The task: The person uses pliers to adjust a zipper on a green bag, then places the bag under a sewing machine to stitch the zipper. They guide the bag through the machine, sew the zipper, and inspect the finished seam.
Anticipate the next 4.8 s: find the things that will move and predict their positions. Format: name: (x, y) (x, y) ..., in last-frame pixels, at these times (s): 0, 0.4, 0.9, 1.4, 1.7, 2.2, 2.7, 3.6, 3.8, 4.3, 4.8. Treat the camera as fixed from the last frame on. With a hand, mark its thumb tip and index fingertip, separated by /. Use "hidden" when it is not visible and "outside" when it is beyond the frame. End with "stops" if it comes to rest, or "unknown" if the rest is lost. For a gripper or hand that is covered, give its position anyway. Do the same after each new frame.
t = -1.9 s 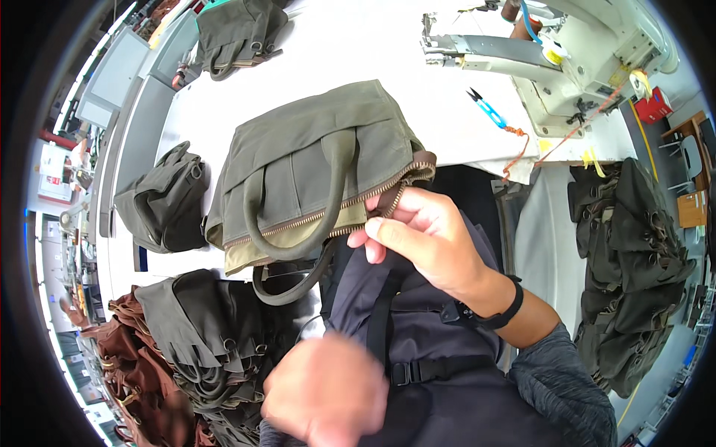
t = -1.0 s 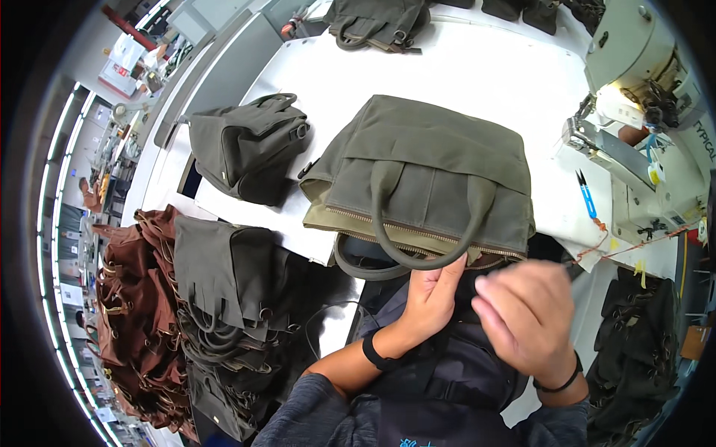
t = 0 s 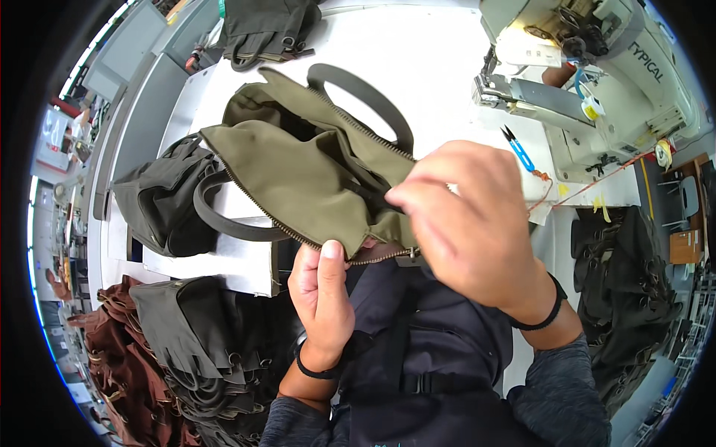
olive green zippered bag with light lining: (319, 168) (312, 173) (328, 159) (325, 155) (332, 168) (327, 170) (337, 138) (352, 162) (349, 162) (334, 174) (328, 169)
left hand: (331, 249)/(346, 220) (334, 251)/(345, 223) (364, 238)/(343, 201) (377, 215)/(371, 199) (361, 236)/(353, 214) (340, 249)/(338, 234) (359, 221)/(355, 210) (350, 240)/(337, 198) (333, 229)/(333, 189) (334, 232)/(352, 244) (344, 235)/(355, 249)
right hand: (421, 205)/(405, 189) (391, 247)/(384, 230) (412, 205)/(418, 195) (410, 196)/(410, 194) (399, 221)/(400, 214) (391, 227)/(397, 220) (406, 196)/(408, 188) (377, 237)/(386, 222) (374, 239)/(384, 227) (383, 239)/(394, 225) (385, 236)/(393, 225)

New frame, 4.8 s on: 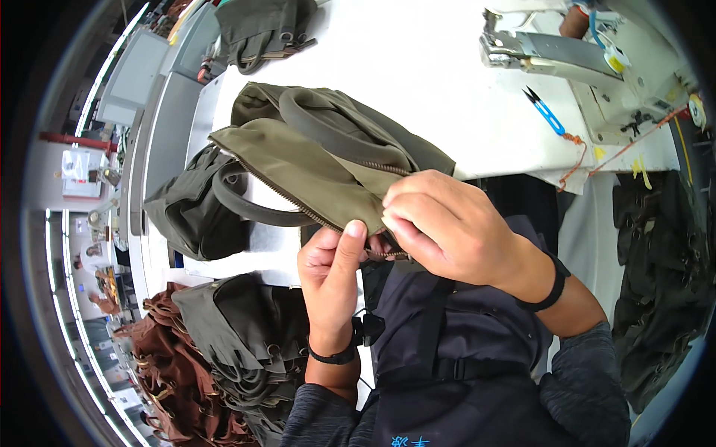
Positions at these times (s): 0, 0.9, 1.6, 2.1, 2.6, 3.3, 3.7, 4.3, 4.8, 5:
olive green zippered bag with light lining: (330, 162) (299, 200) (314, 192) (317, 189) (322, 186) (309, 153) (312, 172) (318, 169) stops
left hand: (357, 227)/(371, 240) (284, 249)/(252, 220) (270, 208)/(274, 204) (258, 206)/(275, 205) (259, 209)/(280, 202) (293, 201)/(288, 177) (328, 238)/(308, 190) (315, 228)/(302, 201) (302, 228)/(303, 206) (313, 233)/(304, 205)
right hand: (399, 225)/(402, 213) (385, 247)/(353, 234) (395, 242)/(368, 225) (396, 242)/(372, 228) (385, 253)/(362, 235) (336, 194)/(294, 186) (356, 188)/(324, 180) (369, 201)/(341, 190) (373, 204)/(343, 192) (377, 206)/(348, 193)

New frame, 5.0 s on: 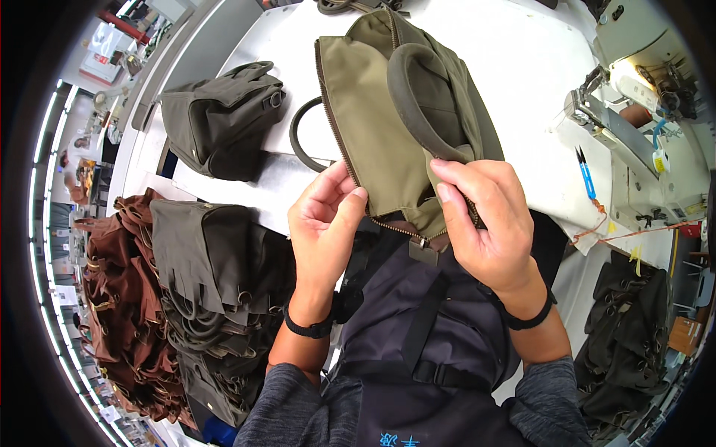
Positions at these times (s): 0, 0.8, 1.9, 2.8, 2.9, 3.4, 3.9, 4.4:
olive green zippered bag with light lining: (403, 125) (417, 118) (433, 156) (429, 144) (428, 145) (435, 141) (434, 140) (440, 137)
left hand: (359, 187)/(356, 156) (354, 160)/(366, 172) (376, 149)/(384, 145) (401, 158)/(402, 148) (405, 156)/(403, 146) (398, 176)/(403, 144) (403, 177)/(401, 141) (385, 156)/(397, 157)
right hand: (449, 186)/(442, 161) (451, 197)/(444, 173) (473, 223)/(480, 211) (490, 226)/(500, 212) (489, 226)/(499, 213) (499, 225)/(511, 212) (496, 228)/(507, 213) (503, 224)/(515, 209)

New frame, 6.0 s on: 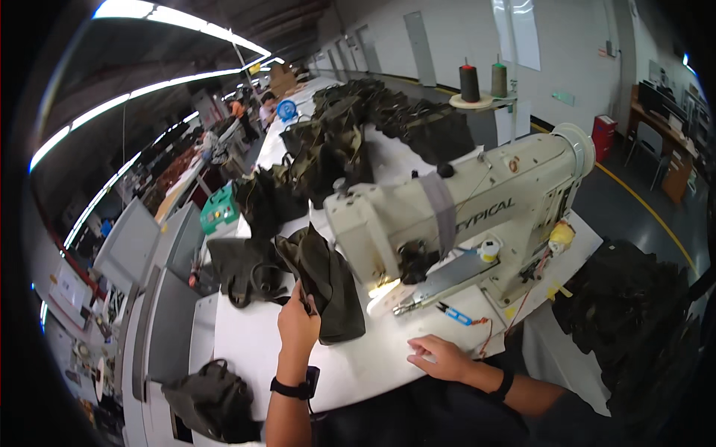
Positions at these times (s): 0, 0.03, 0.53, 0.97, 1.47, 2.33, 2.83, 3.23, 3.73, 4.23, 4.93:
olive green zippered bag with light lining: (324, 285) (330, 269) (376, 162) (360, 155) (360, 155) (360, 155) hidden hidden hidden hidden hidden
dark olive bag with zipper tab: (248, 268) (248, 268) (248, 268) (248, 268) (248, 268) (259, 265) (294, 288) (312, 308) (336, 328) stops
left hand: (309, 300)/(299, 280) (316, 284)/(307, 266) (368, 166)/(367, 162) (348, 178)/(347, 171) (344, 156)/(337, 149) (250, 231)/(246, 239) (256, 251)/(244, 235) (305, 352)/(287, 340) (324, 363)/(317, 359) (329, 364)/(320, 360) (330, 344)/(355, 333)
right hand: (409, 358)/(409, 343) (413, 357)/(412, 345) (420, 363)/(420, 360) (416, 362)/(417, 358) (420, 362)/(420, 358) (424, 352)/(422, 351) (424, 352)/(423, 351) (417, 349)/(418, 349) (401, 356)/(398, 348) (388, 353)/(389, 353) (391, 361)/(386, 354)

